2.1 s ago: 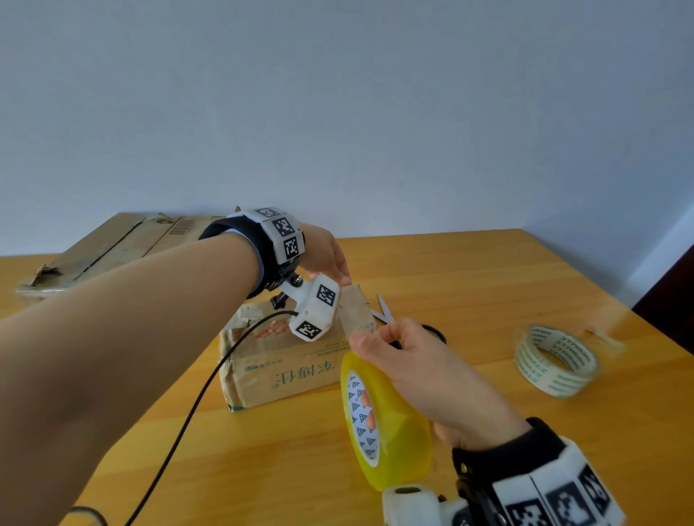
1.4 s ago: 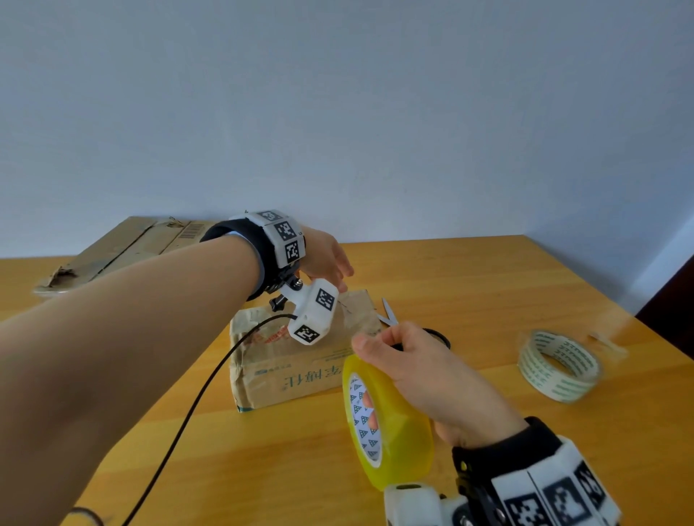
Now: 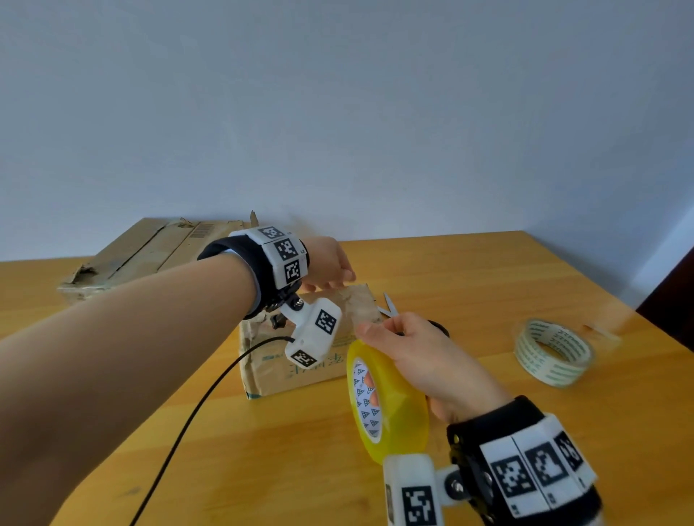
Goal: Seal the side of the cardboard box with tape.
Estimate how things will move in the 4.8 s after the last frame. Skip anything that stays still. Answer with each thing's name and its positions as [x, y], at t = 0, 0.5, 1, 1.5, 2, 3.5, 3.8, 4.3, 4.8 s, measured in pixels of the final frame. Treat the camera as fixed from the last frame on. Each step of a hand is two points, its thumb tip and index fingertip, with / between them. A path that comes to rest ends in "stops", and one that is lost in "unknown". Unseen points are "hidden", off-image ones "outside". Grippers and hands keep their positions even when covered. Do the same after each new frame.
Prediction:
small printed cardboard box: [309, 343] [317, 344] [322, 338] [322, 335] [326, 334] [320, 322] [314, 317] [316, 325] [312, 342]
yellow packing tape roll: [386, 401] [388, 401] [387, 399] [385, 396] [384, 392] [382, 369] [390, 314] [373, 292] [371, 292]
left hand: [348, 273]/[352, 278] [337, 362]/[366, 277] [347, 347]/[366, 277] [351, 340]/[370, 280] [352, 333]/[378, 282] [352, 311]/[377, 274] [343, 286]/[356, 266] [335, 304]/[351, 263] [347, 362]/[352, 276]
right hand: [353, 321]/[369, 340] [352, 323]/[369, 342] [356, 330]/[367, 354] [363, 328]/[359, 363] [364, 324]/[359, 347] [361, 314]/[374, 315] [377, 266]/[403, 233] [371, 241]/[385, 234] [383, 242]/[394, 237]

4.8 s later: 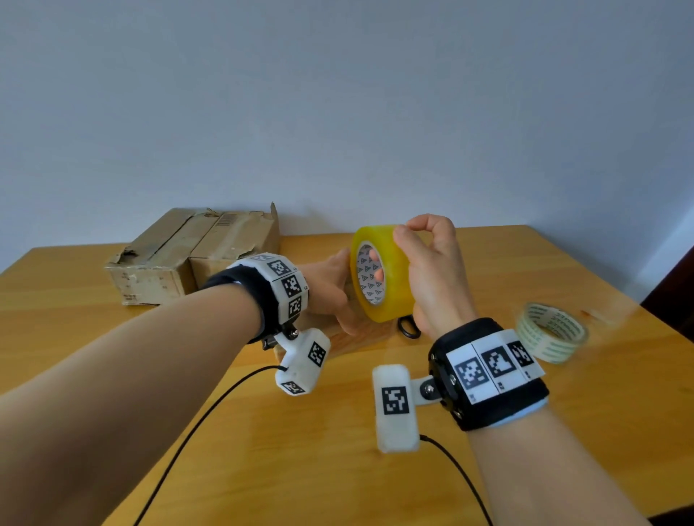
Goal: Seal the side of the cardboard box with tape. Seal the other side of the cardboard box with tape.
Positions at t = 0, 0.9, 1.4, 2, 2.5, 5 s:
small printed cardboard box: [331, 314] [323, 312] [332, 302] [362, 277] stops
yellow packing tape roll: [384, 272] [397, 326] [384, 340] [346, 340] [349, 340] [326, 335]
black-handled scissors: [408, 320] [408, 320] [408, 320] [411, 306] [444, 313] [421, 327]
left hand: [362, 334]/[366, 259] [355, 317]/[365, 263] [361, 309]/[374, 266] [333, 284]/[370, 247] [373, 291]/[339, 282] [360, 300]/[353, 299]
right hand: [396, 225]/[405, 221] [401, 274]/[413, 272] [384, 300]/[379, 308] [414, 311]/[430, 298] [439, 319]/[451, 330] [406, 311]/[396, 323]

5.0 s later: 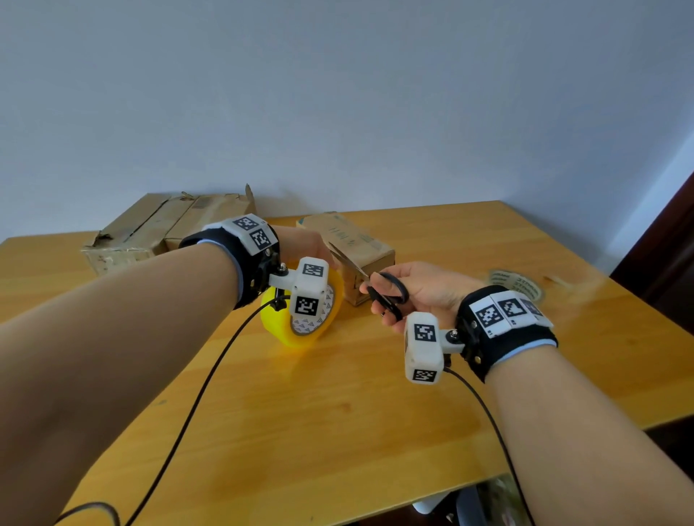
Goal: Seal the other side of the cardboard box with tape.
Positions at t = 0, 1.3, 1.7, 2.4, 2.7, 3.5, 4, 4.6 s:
yellow packing tape roll: [301, 307] [298, 304] [296, 304] [291, 299] [288, 302] [262, 276] [298, 196] [414, 247]
black-handled scissors: [372, 282] [390, 317] [377, 323] [341, 342] stops
left hand: [330, 270]/[325, 272] [324, 273]/[325, 271] [326, 263]/[322, 269] [312, 290]/[317, 260] [306, 300]/[307, 245] [284, 277]/[263, 215] [294, 225]/[257, 172] [320, 254]/[335, 218]
right hand: [368, 276]/[363, 290] [399, 282]/[406, 294] [331, 261]/[358, 246] [296, 249]/[308, 255] [288, 255]/[309, 261] [271, 241]/[290, 244] [302, 196]/[328, 167] [426, 248]/[420, 234]

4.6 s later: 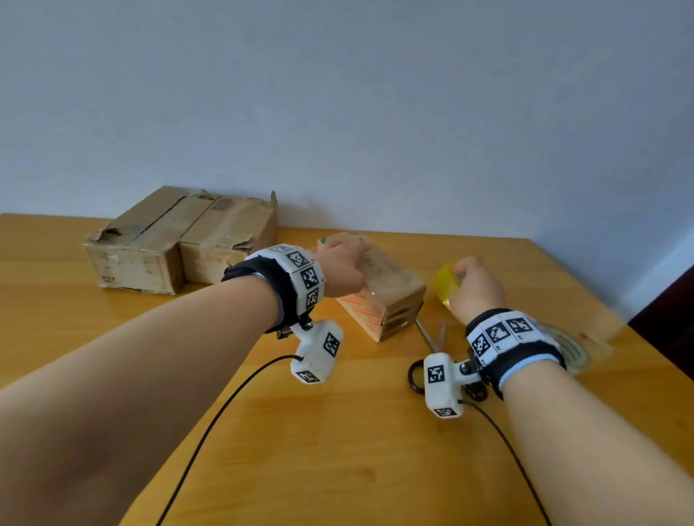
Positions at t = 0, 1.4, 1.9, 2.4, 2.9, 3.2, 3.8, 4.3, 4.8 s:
small printed cardboard box: [372, 287] [332, 312] [324, 308] [319, 307] [331, 311] [330, 312] [336, 318] [348, 310] [365, 323]
yellow packing tape roll: [450, 285] [465, 301] [465, 301] [465, 301] [465, 301] [465, 301] [465, 301] [457, 296] [456, 248]
left hand: [350, 283]/[369, 243] [354, 277]/[333, 257] [339, 264]/[328, 238] [294, 273]/[276, 252] [289, 291]/[286, 284] [270, 294]/[286, 285] [304, 282]/[285, 296] [318, 261]/[304, 271] [319, 284]/[316, 281]
right hand: [463, 289]/[457, 272] [365, 284]/[362, 290] [359, 287]/[357, 286] [363, 269]/[361, 251] [368, 278]/[352, 264] [370, 274]/[353, 264] [407, 275]/[392, 289] [455, 312]/[461, 310] [457, 242]/[456, 253]

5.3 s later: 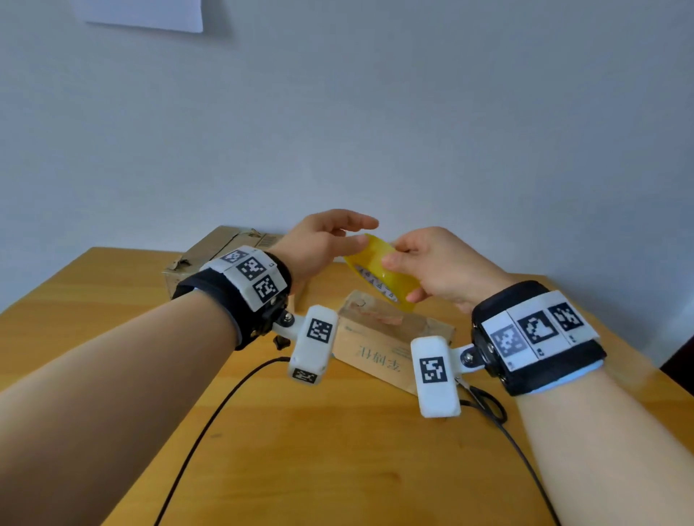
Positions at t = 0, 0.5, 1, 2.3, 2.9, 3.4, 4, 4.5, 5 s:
yellow packing tape roll: [382, 271] [373, 277] [396, 270] [387, 283] [386, 286] [425, 267] [423, 273] [433, 283] [442, 290]
left hand: [371, 241]/[378, 227] [371, 256]/[367, 252] [386, 239]/[392, 240] [343, 221]/[337, 223] [333, 269]/[338, 280] [304, 262]/[310, 267] [319, 297]/[317, 305] [329, 318]/[329, 324] [339, 321]/[338, 332]
right hand: [378, 254]/[375, 258] [366, 268]/[367, 259] [381, 253]/[382, 245] [366, 284]/[371, 224] [392, 277]/[408, 266] [433, 245]/[444, 220] [435, 257]/[452, 240] [442, 270]/[462, 244] [450, 277]/[470, 252]

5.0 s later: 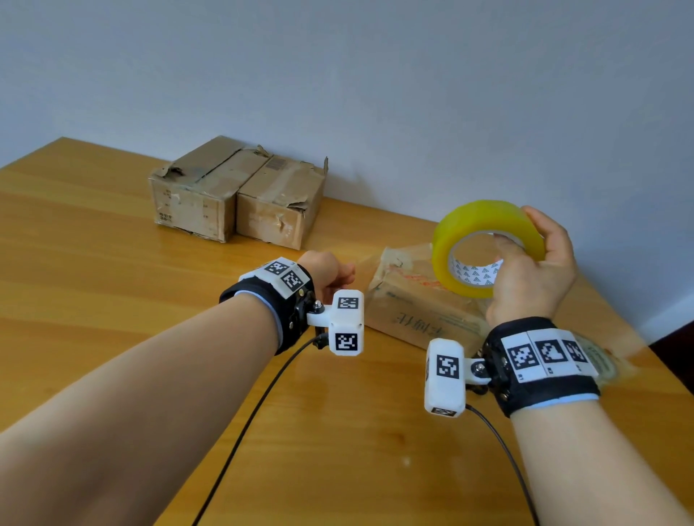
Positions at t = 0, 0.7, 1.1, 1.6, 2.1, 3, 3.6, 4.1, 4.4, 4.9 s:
small printed cardboard box: [425, 300] [425, 300] [425, 300] [418, 290] [423, 290] [428, 293] [429, 297] [448, 299] [444, 287] [439, 287]
yellow packing tape roll: [487, 248] [485, 255] [485, 255] [456, 240] [449, 239] [455, 247] [473, 261] [472, 259] [470, 250] [497, 282]
left hand: [352, 266]/[351, 279] [358, 280]/[363, 280] [351, 253]/[352, 258] [377, 242]/[364, 210] [412, 269]/[383, 210] [407, 265]/[409, 227] [403, 257]/[406, 241] [430, 298]/[428, 243] [415, 287]/[420, 238] [420, 300]/[422, 236]
right hand: [495, 235]/[529, 209] [498, 247]/[518, 240] [499, 246]/[519, 243] [457, 235]/[480, 238] [438, 243]/[455, 242] [440, 244]/[460, 233] [467, 251]/[474, 243] [497, 225]/[460, 250] [492, 223]/[455, 243] [516, 234]/[481, 266]

